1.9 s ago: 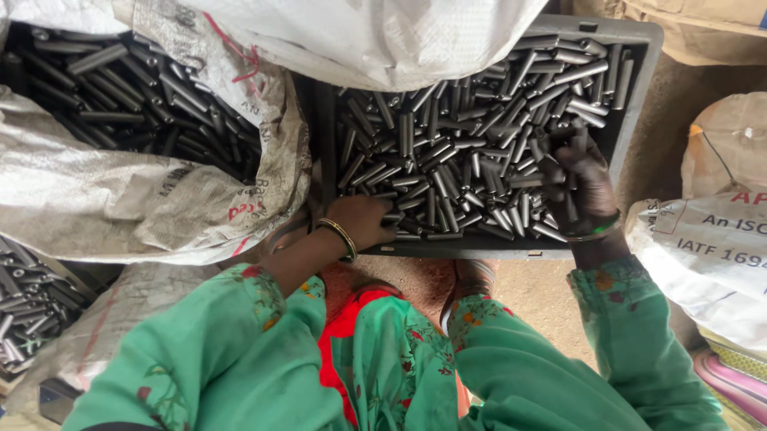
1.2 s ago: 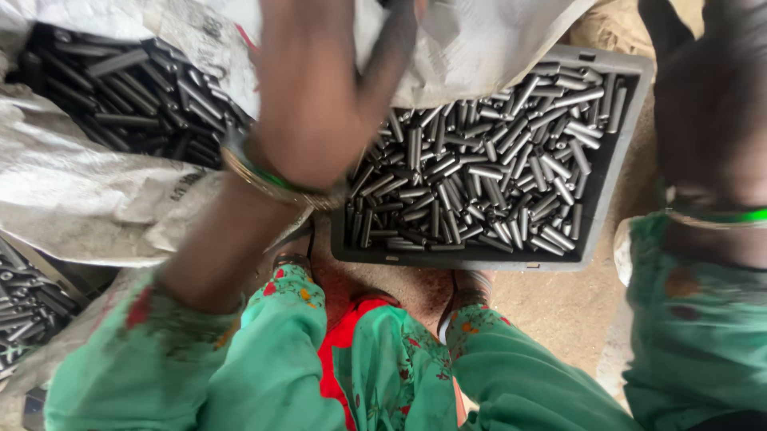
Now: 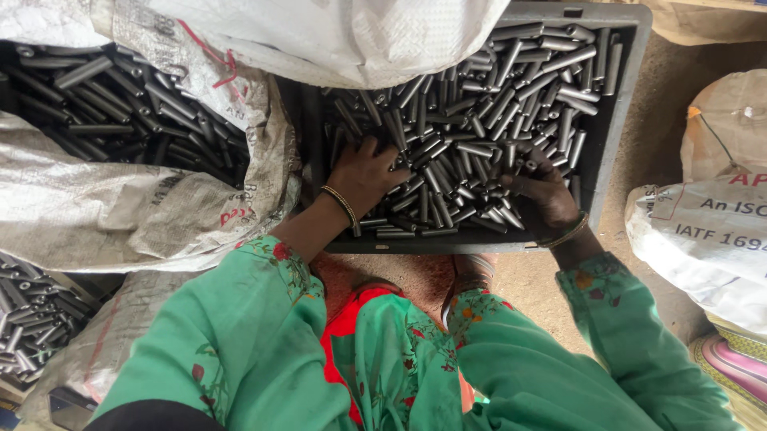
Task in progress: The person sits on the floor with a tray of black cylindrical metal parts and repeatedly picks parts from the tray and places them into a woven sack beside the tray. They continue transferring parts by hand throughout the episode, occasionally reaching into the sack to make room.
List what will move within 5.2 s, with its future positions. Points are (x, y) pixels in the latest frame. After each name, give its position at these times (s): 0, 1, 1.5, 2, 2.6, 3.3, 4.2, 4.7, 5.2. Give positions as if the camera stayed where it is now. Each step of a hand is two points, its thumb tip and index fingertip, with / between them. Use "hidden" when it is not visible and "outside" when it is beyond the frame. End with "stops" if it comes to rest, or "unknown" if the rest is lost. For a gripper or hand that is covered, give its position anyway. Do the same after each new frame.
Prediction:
handful of black metal tubes: (521, 170) (491, 165) hidden hidden hidden hidden hidden hidden hidden
handful of black metal tubes: (381, 153) (388, 178) hidden hidden hidden hidden hidden hidden hidden
handful of black metal tubes: hidden hidden hidden hidden (484, 155) (507, 154) hidden hidden hidden
handful of black metal tubes: hidden hidden hidden hidden hidden (392, 186) (271, 42) hidden hidden
right hand: (507, 180)/(508, 146) (551, 130)/(481, 121) outside (522, 154)/(532, 132) (435, 190)/(475, 136) (485, 165)/(497, 138) (654, 13)/outside (451, 118)/(489, 54) (427, 172)/(426, 141)

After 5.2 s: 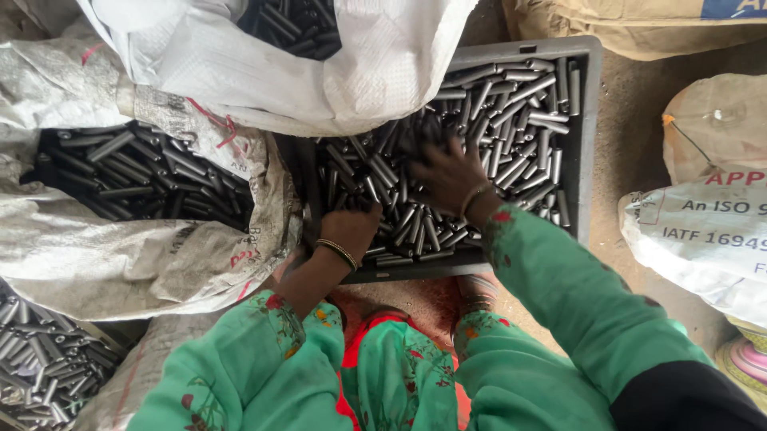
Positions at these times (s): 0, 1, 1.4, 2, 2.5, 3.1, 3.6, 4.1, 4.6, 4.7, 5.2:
handful of black metal tubes: (429, 138) (518, 153) (519, 18) hidden hidden hidden hidden hidden hidden hidden hidden
handful of black metal tubes: (357, 201) (357, 158) (290, 81) hidden hidden hidden hidden hidden hidden hidden hidden
handful of black metal tubes: hidden hidden hidden hidden (469, 164) (513, 147) hidden hidden hidden hidden hidden
handful of black metal tubes: hidden hidden hidden hidden (389, 217) (389, 201) (259, 35) hidden hidden hidden hidden
left hand: (362, 238)/(372, 211) (363, 171)/(353, 166) (304, 89)/(309, 87) (394, 231)/(378, 220) (408, 236)/(393, 224) (402, 215)/(390, 206) (298, 99)/(250, 32) (232, 298)/(209, 255) (246, 425)/(226, 381) outside/(204, 406) (405, 249)/(381, 187)
right hand: (417, 195)/(414, 167) (551, 132)/(519, 116) (483, 59)/(483, 15) (416, 196)/(434, 149) (455, 175)/(462, 163) (528, 144)/(532, 128) (576, 58)/(571, 47) (638, 263)/(647, 239) outside outside (613, 181)/(641, 133)

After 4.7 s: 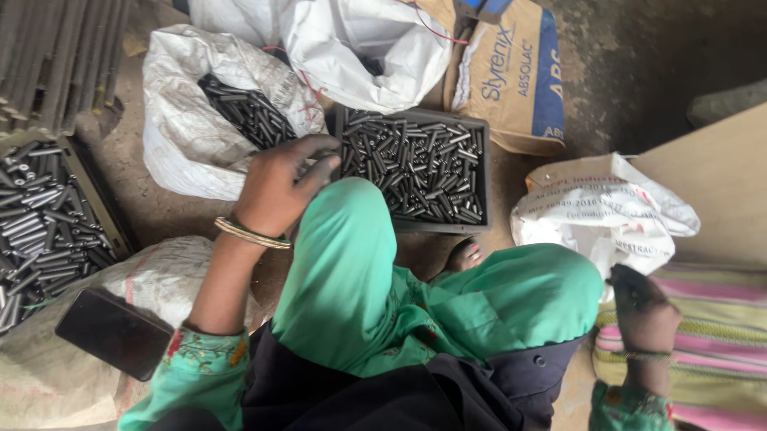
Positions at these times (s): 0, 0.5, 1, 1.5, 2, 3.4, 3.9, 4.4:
white woven sack with printed text: (599, 218) (599, 218) (599, 218) (599, 218) (609, 188) hidden hidden hidden
left hand: (335, 162)/(333, 142) (406, 159)/(398, 130) (374, 245)/(361, 206) (375, 258)/(376, 219) (360, 249)/(370, 220) (365, 252)/(361, 203) (365, 257)/(366, 216) (370, 259)/(374, 245)
right hand: (621, 275)/(623, 270) (502, 197)/(511, 176) (439, 256)/(447, 216) (453, 257)/(445, 231) (624, 207)/(657, 164) (441, 256)/(439, 212) (437, 265)/(423, 228) (430, 266)/(423, 235)

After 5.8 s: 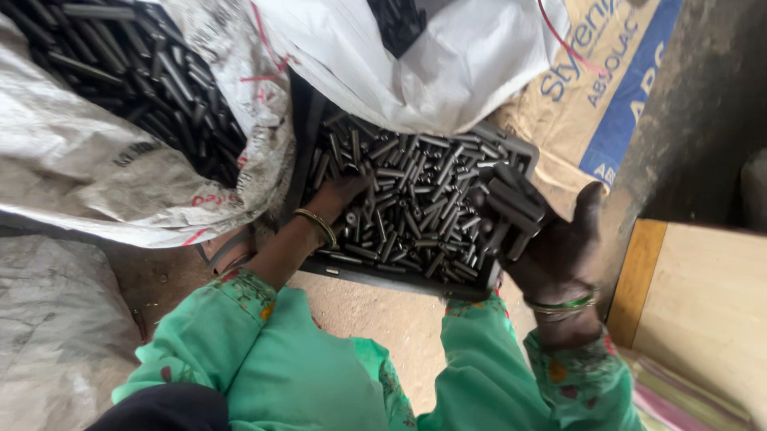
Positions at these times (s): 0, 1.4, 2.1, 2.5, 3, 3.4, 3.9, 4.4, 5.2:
handful of black metal tubes: hidden (383, 171) (397, 171) (401, 173) (471, 215) hidden hidden hidden hidden
handful of black metal tubes: hidden (310, 216) (323, 222) (325, 219) (323, 209) hidden hidden hidden hidden
handful of black metal tubes: hidden hidden hidden hidden hidden hidden hidden (415, 213) (509, 133)
handful of black metal tubes: hidden hidden hidden hidden hidden hidden hidden (313, 208) (393, 81)
left hand: (369, 178)/(372, 185) (325, 221)/(314, 200) (333, 235)/(330, 215) (334, 235)/(333, 217) (338, 215)/(333, 201) unknown
right hand: (608, 178)/(505, 164) (356, 180)/(406, 168) (374, 183)/(419, 169) (382, 178)/(415, 160) (527, 189)/(464, 175) (633, 1)/outside (383, 246)/(401, 205) (405, 212)/(411, 208) (587, 89)/(525, 92)

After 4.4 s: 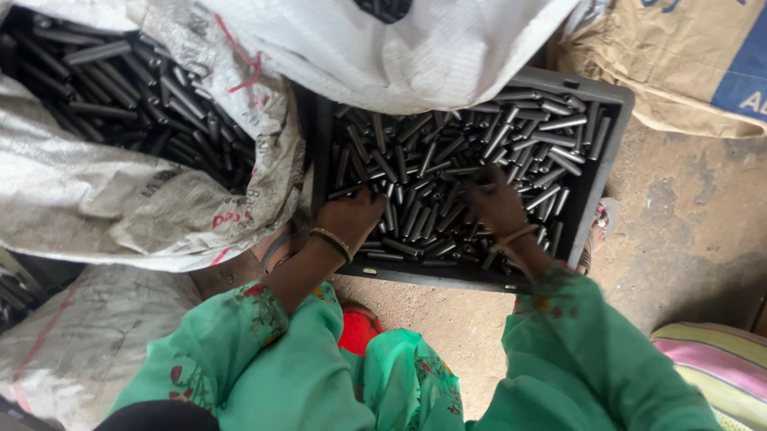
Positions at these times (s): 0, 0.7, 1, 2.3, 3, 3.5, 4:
handful of black metal tubes: (479, 186) (574, 82) hidden hidden hidden hidden hidden
handful of black metal tubes: (366, 194) (395, 49) hidden hidden hidden hidden hidden
handful of black metal tubes: hidden hidden hidden (432, 194) (516, 202) (513, 190) hidden
left hand: (367, 212)/(373, 205) (407, 103)/(391, 92) (430, 12)/outside (366, 206)/(371, 199) (382, 199)/(375, 188) (390, 188)/(381, 172) (475, 25)/outside
right hand: (467, 187)/(475, 181) outside/(593, 17) outside (403, 206)/(434, 167) (541, 177)/(513, 176) (585, 134)/(506, 153) (650, 58)/outside

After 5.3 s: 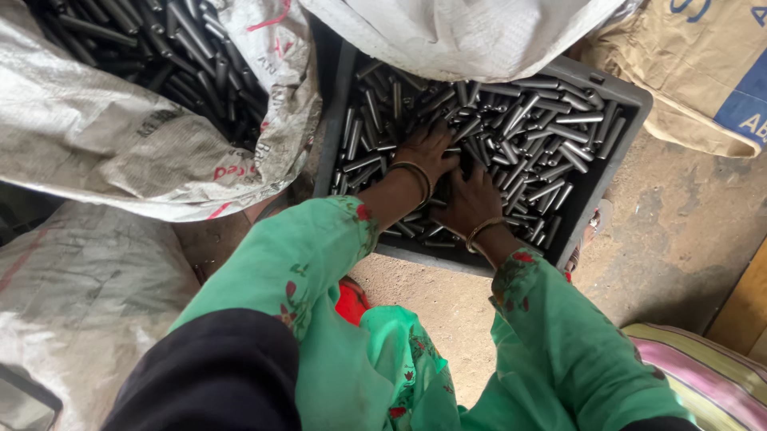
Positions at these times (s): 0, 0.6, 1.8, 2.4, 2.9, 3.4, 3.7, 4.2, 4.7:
handful of black metal tubes: hidden (462, 178) (532, 186) hidden hidden hidden hidden hidden hidden
handful of black metal tubes: hidden hidden (379, 147) (377, 170) (374, 177) (370, 182) (374, 183) (386, 171) (423, 2)
handful of black metal tubes: hidden hidden hidden hidden hidden (465, 156) (466, 157) (501, 182) outside
left hand: (432, 179)/(455, 160) (438, 166)/(455, 148) (400, 137)/(396, 125) (385, 180)/(386, 158) (379, 189)/(380, 168) (373, 193)/(376, 171) (377, 194)/(379, 175) (400, 164)/(403, 144) outside
right hand: (432, 215)/(454, 170) (427, 200)/(449, 164) (634, 159)/(538, 143) outside (451, 199)/(450, 143) (439, 190)/(445, 155) (445, 189)/(453, 165) (583, 137)/(501, 138) outside

